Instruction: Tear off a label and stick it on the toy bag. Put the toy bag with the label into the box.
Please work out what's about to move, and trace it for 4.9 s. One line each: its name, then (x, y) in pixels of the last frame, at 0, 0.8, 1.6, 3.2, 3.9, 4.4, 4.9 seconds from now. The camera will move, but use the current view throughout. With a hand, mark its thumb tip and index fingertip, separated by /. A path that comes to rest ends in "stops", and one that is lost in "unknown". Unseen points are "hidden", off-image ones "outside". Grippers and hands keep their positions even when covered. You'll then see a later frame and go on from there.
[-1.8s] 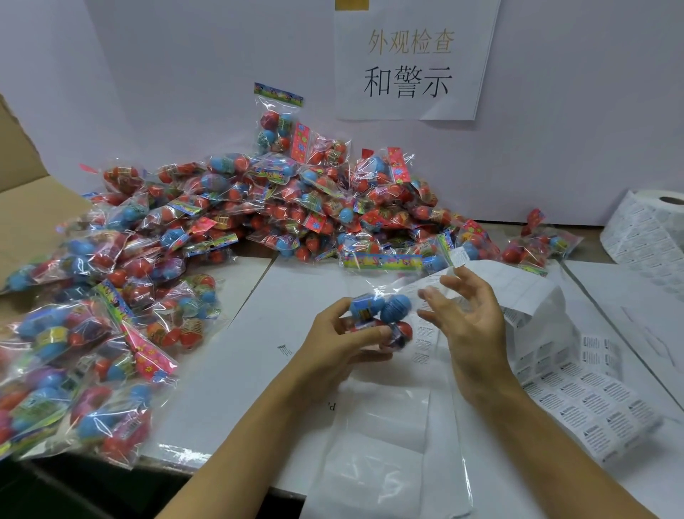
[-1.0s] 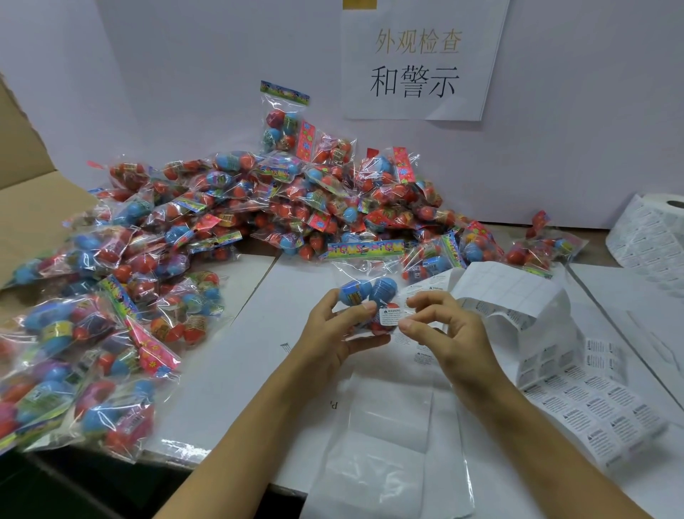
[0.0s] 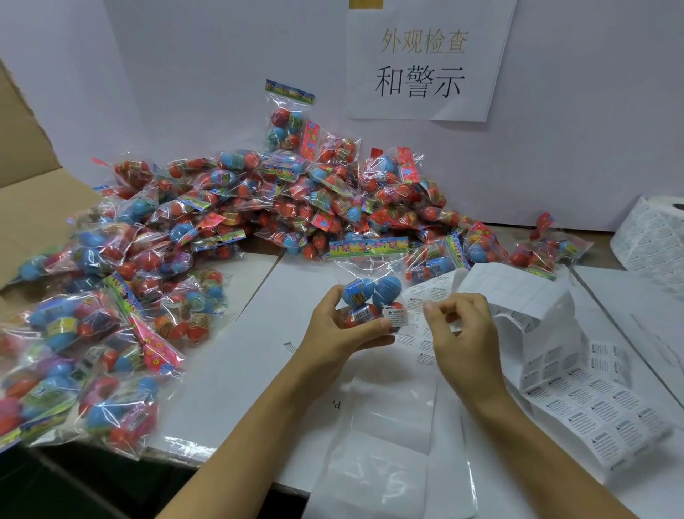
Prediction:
clear bag of pink, blue and red toy eggs: (203, 289) (203, 289) (203, 289) (203, 289) (203, 289) (203, 289) (179, 279)
right hand: (426, 304)/(429, 318) (403, 312)/(402, 320) (409, 309)/(403, 316) unknown

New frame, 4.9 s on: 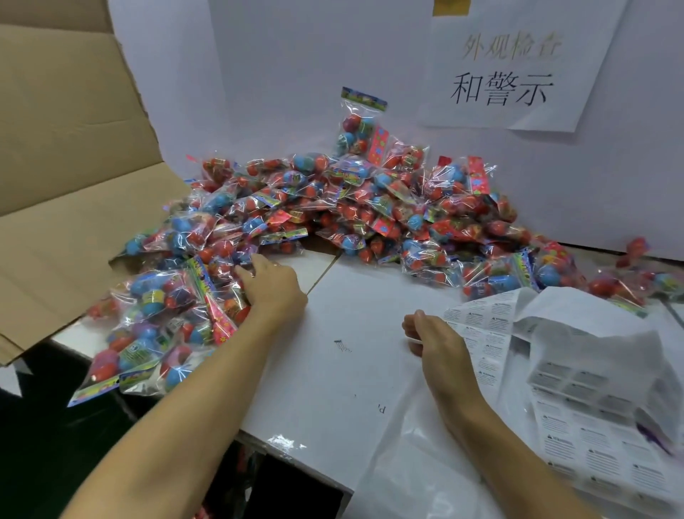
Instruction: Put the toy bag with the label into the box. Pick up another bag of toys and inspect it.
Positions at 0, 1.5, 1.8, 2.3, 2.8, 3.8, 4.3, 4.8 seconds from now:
clear bag of pink, blue and red toy eggs: (248, 268) (416, 307) (428, 330) (427, 340) (435, 343) (435, 344) (435, 347) (433, 335)
left hand: (289, 294)/(280, 282) (412, 318)/(400, 296) (425, 311)/(427, 317) (420, 314)/(424, 325) (425, 319)/(430, 324) (424, 319)/(429, 325) (420, 318)/(428, 325) (424, 320)/(424, 322)
right hand: (419, 311)/(402, 319) (444, 320)/(443, 322) (445, 311)/(431, 313) (433, 318)/(423, 320) (438, 326)/(432, 326) (437, 324)/(430, 325) (436, 323)/(429, 324) (452, 311)/(452, 307)

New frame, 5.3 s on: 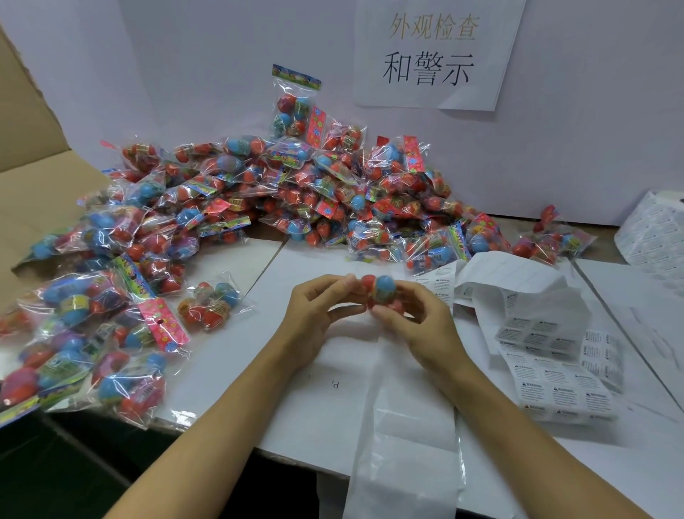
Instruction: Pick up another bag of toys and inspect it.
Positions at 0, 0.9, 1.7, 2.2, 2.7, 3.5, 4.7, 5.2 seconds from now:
clear bag of pink, blue and red toy eggs: (379, 292) (383, 289) (381, 291) (381, 291) (381, 291) (381, 296) (362, 292) (371, 299)
left hand: (354, 277)/(366, 282) (361, 296)/(356, 286) (361, 296)/(358, 288) (362, 297)/(358, 289) (361, 295)/(360, 289) (368, 295)/(352, 270) (355, 289)/(358, 284) (365, 286)/(369, 296)
right hand: (375, 308)/(384, 284) (401, 300)/(382, 288) (400, 302)/(382, 288) (399, 303)/(380, 289) (397, 303)/(380, 290) (395, 280)/(378, 290) (391, 291)/(385, 281) (381, 286)/(379, 291)

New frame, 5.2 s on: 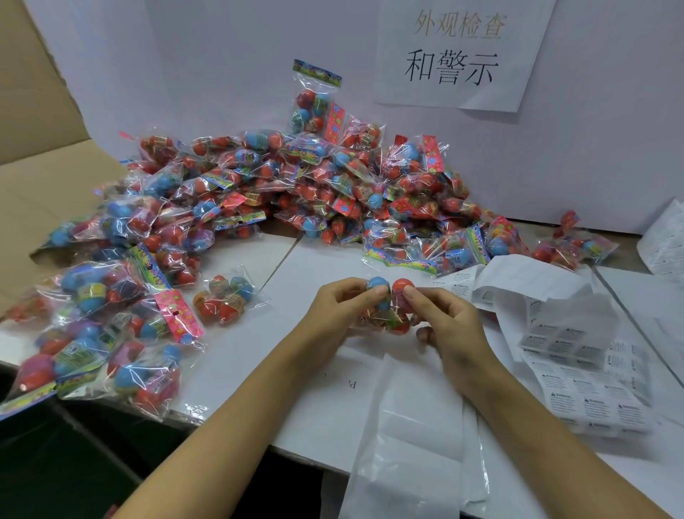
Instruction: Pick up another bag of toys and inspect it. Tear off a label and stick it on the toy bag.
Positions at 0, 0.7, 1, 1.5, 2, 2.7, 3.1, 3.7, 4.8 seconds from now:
clear bag of pink, blue and red toy eggs: (390, 299) (390, 281) (364, 262) (399, 270) (388, 284) (388, 271) (415, 268) (406, 276) (343, 275)
left hand: (385, 286)/(388, 296) (390, 314)/(390, 286) (370, 293)/(369, 273) (370, 303)/(379, 283) (391, 319)/(397, 306) (392, 309)/(393, 299) (392, 306)/(389, 280) (374, 299)/(390, 291) (413, 363)/(391, 334)
right hand: (403, 286)/(398, 291) (409, 308)/(397, 303) (432, 291)/(430, 293) (418, 297)/(407, 296) (399, 312)/(388, 310) (403, 294)/(418, 309) (398, 297)/(398, 286) (421, 301)/(405, 292) (451, 283)/(444, 284)

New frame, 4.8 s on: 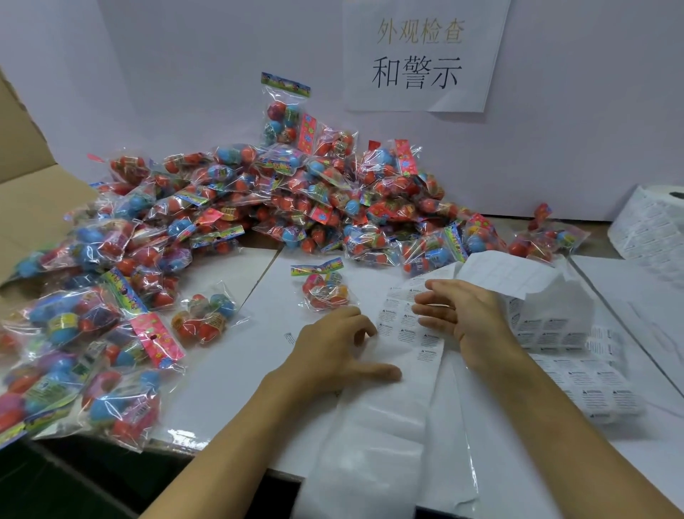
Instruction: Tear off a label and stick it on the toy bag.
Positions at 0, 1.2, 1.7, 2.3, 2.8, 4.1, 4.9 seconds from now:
clear bag of pink, blue and red toy eggs: (323, 287) (323, 287) (323, 287) (323, 287) (323, 287) (323, 287) (387, 296)
small white warning label: hidden hidden hidden hidden (375, 332) (373, 313) (449, 249)
long white strip of labels: (508, 280) (493, 292) (497, 289) (501, 289) (503, 292) (494, 288) (494, 288)
left hand: (398, 367)/(375, 339) (360, 343)/(374, 320) (379, 321)/(382, 318) (369, 330)/(354, 326) (380, 338)/(365, 332) (369, 302)/(382, 311) (380, 325)/(375, 279)
right hand: (431, 284)/(424, 285) (381, 325)/(383, 320) (393, 325)/(386, 331) (394, 321)/(383, 318) (382, 331)/(383, 329) (378, 310)/(379, 307) (387, 298)/(443, 248)

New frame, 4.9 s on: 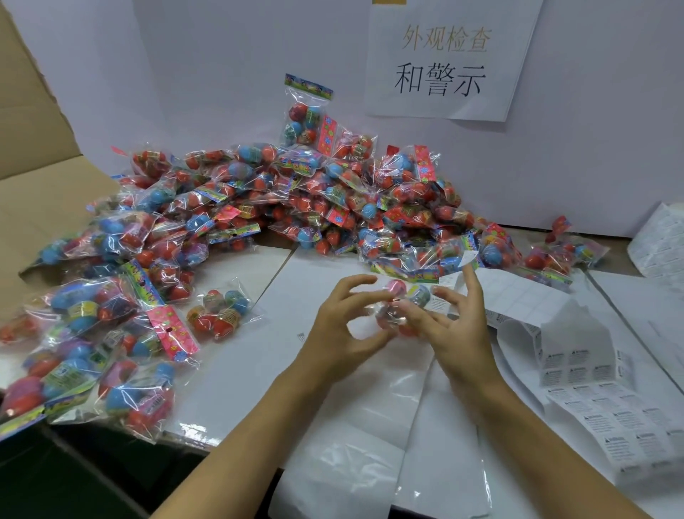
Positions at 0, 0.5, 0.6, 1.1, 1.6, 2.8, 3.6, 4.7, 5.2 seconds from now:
clear bag of pink, blue and red toy eggs: (404, 302) (384, 327) (387, 330) (397, 321) (366, 295) (370, 292) (372, 294) (410, 298) outside
small white warning label: (468, 258) (436, 266) (435, 268) (453, 261) (412, 282) (391, 317) (394, 318) (424, 333) outside
left hand: (395, 331)/(391, 284) (379, 302)/(384, 304) (382, 305)/(387, 308) (415, 339)/(402, 310) (378, 300)/(375, 290) (393, 318)/(382, 286) (389, 318)/(385, 289) (401, 319)/(401, 302) unknown
right hand: (404, 304)/(462, 256) (390, 307)/(433, 267) (396, 306)/(433, 269) (412, 298)/(454, 262) (413, 303)/(415, 311) (398, 308)/(402, 316) (402, 307)/(395, 305) (423, 309)/(419, 298) outside

